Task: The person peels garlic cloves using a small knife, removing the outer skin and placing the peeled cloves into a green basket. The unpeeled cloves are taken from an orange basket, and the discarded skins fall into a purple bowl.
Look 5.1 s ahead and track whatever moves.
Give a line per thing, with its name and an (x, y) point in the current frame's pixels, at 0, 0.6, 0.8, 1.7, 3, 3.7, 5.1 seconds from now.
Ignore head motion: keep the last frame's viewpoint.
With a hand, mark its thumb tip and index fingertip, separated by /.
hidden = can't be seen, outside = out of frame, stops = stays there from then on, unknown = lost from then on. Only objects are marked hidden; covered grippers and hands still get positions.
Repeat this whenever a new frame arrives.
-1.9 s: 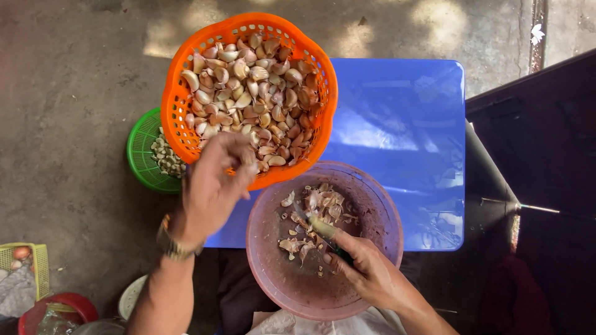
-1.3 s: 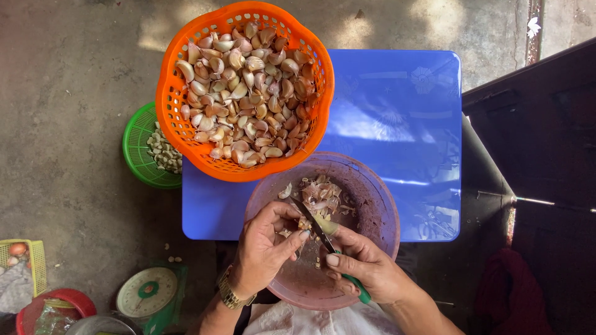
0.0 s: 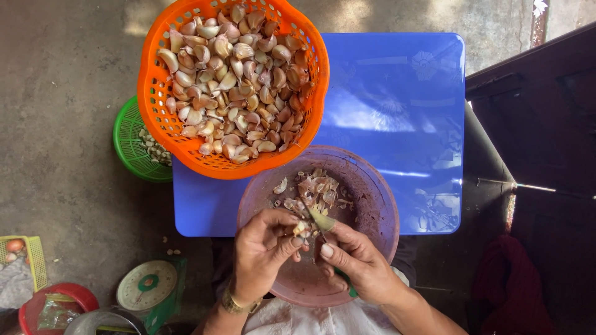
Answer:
small green-handled knife: (327, 247) (325, 244) (323, 245) (322, 239) (327, 240) (319, 242) (315, 241)
garlic clove: (302, 229) (282, 221) (292, 224) (298, 229) (299, 226) (297, 227) (302, 234)
left hand: (300, 241)/(294, 225) (285, 231)/(289, 203) (287, 227)/(288, 213) (289, 235)/(289, 224) (292, 234)/(287, 226) (291, 237)/(284, 220) (300, 242)/(294, 235)
right hand: (323, 250)/(306, 228) (327, 259)/(311, 215) (323, 259)/(307, 211) (324, 253)/(307, 217) (326, 251)/(313, 207) (321, 255)/(301, 218) (318, 259)/(303, 227)

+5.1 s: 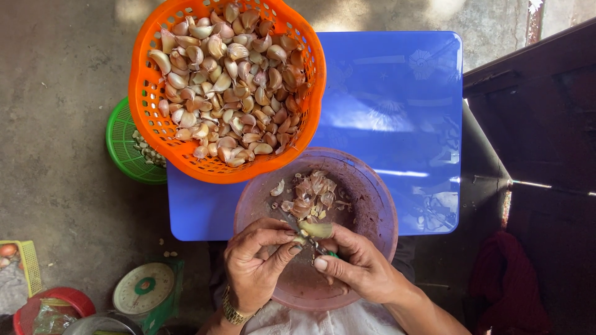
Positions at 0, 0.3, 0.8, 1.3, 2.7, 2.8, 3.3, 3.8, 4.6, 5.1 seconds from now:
small green-handled knife: (315, 244) (313, 244) (333, 235) (327, 238) (316, 231) (321, 233) (312, 250) (313, 251) (320, 251) (328, 251)
garlic clove: (301, 237) (301, 237) (299, 251) (257, 231) hidden hidden hidden hidden hidden hidden
garlic clove: hidden hidden hidden hidden hidden (250, 161) (300, 232) (301, 235) (301, 238) (292, 231)
left hand: (299, 246)/(293, 239) (306, 253)/(294, 234) (289, 247)/(289, 240) (255, 230)/(268, 223) (218, 125)/(219, 99) (258, 169)/(258, 150) (304, 249)/(301, 233) (303, 249)/(296, 244) (306, 244)/(294, 229) (286, 243)/(284, 225)
right hand: (317, 263)/(302, 230) (319, 266)/(305, 227) (330, 244)/(323, 205) (326, 242)/(317, 195) (318, 250)/(316, 197) (325, 250)/(312, 209) (320, 271)/(308, 223) (321, 274)/(303, 229) (321, 266)/(304, 229) (330, 267)/(317, 222)

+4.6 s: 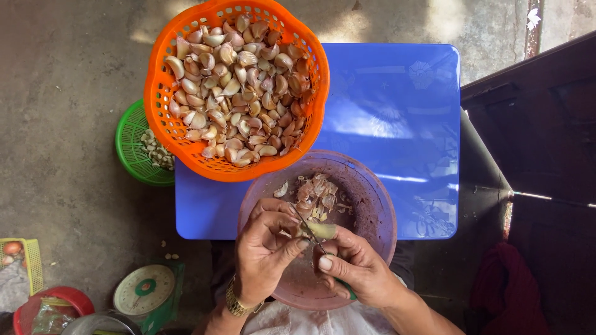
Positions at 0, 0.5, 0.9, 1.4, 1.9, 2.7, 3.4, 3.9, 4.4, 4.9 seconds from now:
small green-handled knife: (320, 248) (328, 248) (320, 249) (328, 239) (318, 244) (332, 241) (328, 228) (335, 233) (331, 243) (315, 245)
garlic clove: (303, 234) (294, 227) (301, 231) (299, 232) (297, 227) (286, 228) hidden hidden hidden hidden
garlic clove: hidden hidden hidden hidden hidden hidden hidden hidden (294, 209) (304, 230)
left hand: (307, 239)/(296, 225) (287, 239)/(287, 221) (302, 240)/(295, 228) (296, 241)/(289, 230) (297, 236)/(287, 217) (283, 237)/(283, 225) (154, 130)/(148, 116) (212, 130)/(188, 125) (292, 221)/(296, 205) (304, 240)/(302, 228)
right hand: (321, 262)/(305, 227) (330, 263)/(318, 219) (324, 266)/(307, 226) (326, 246)/(316, 207) (320, 262)/(306, 221) (329, 251)/(318, 211) (321, 239)/(320, 194) (326, 243)/(323, 199) (331, 252)/(318, 208) (320, 265)/(310, 216)

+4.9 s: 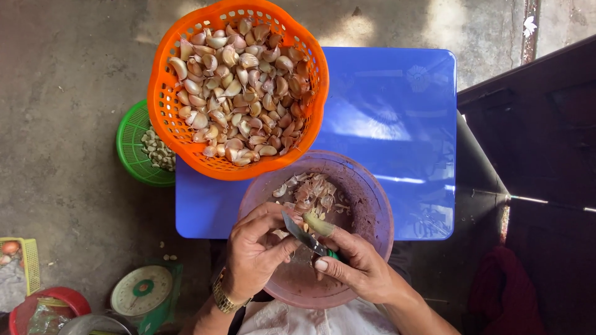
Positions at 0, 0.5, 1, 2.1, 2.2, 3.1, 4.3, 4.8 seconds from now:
small green-handled knife: (312, 243) (311, 244) (315, 241) (322, 249) (319, 253) (311, 242) (330, 235) (325, 241)
garlic clove: (302, 228) (302, 232) (303, 232) (298, 225) (296, 228) (297, 226) (287, 229) (295, 231)
left hand: (302, 238)/(300, 226) (296, 242)/(291, 237) (302, 243)/(302, 237) (294, 244)/(295, 218) (293, 238)/(294, 220) (301, 237)/(288, 232) (285, 236)/(274, 230) (293, 239)/(287, 229)
right hand: (316, 262)/(307, 215) (318, 265)/(304, 222) (319, 259)/(302, 230) (327, 267)/(308, 240) (325, 272)/(303, 242) (316, 261)/(301, 221) (326, 241)/(319, 201) (323, 250)/(309, 216)

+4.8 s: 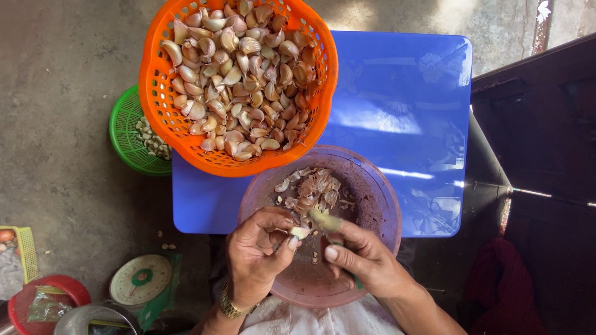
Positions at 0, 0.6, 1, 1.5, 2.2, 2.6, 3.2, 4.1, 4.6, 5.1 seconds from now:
small green-handled knife: (330, 242) (320, 244) (330, 236) (319, 246) (316, 242) (332, 232) (313, 244) (331, 230) (311, 245) (327, 242)
garlic clove: (299, 233) (301, 231) (293, 232) (293, 227) (294, 230) (286, 228) (299, 230) (283, 238) (299, 232) (291, 227)
left hand: (296, 241)/(290, 230) (299, 241)/(292, 236) (288, 239)/(278, 231) (294, 239)/(285, 220) (295, 239)/(287, 227) (286, 240)/(282, 227) (305, 242)/(291, 228) (281, 246)/(276, 234) (299, 240)/(290, 232) (284, 236)/(287, 223)
right hand: (328, 252)/(313, 215) (324, 264)/(307, 222) (328, 244)/(318, 203) (321, 267)/(304, 225) (321, 261)/(306, 227) (330, 245)/(321, 205) (319, 265)/(303, 219) (327, 238)/(320, 197) (318, 265)/(303, 218) (327, 257)/(312, 217)

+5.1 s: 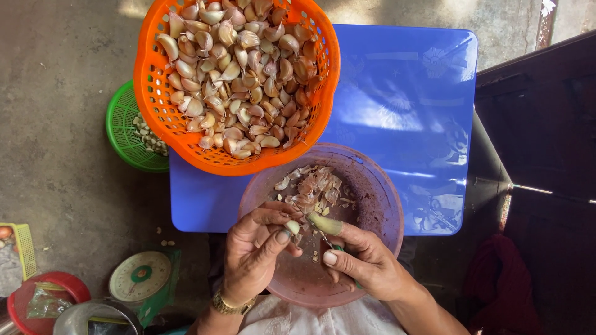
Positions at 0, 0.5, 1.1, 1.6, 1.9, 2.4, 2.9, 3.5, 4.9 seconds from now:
small green-handled knife: (328, 242) (334, 228) (345, 229) (333, 232) (332, 229) (316, 226) (333, 233) (317, 247) (316, 248)
garlic clove: (292, 227) (267, 226) (292, 239) (134, 176) hidden hidden hidden hidden hidden
garlic clove: hidden hidden hidden hidden hidden hidden (260, 161) (302, 229) (297, 229)
left hand: (284, 236)/(287, 223) (256, 230)/(266, 218) (286, 244)/(292, 237) (132, 177)/(128, 169) (128, 139)/(83, 120) (209, 113)/(212, 127) (263, 168)/(265, 156) (305, 241)/(295, 229) (296, 243)/(290, 216)
right hand: (328, 257)/(312, 216) (334, 236)/(323, 194) (317, 257)/(314, 257) (319, 242)/(312, 234) (320, 243)/(308, 207) (313, 248)/(314, 189) (329, 247)/(323, 193) (319, 267)/(305, 220) (324, 270)/(303, 222)

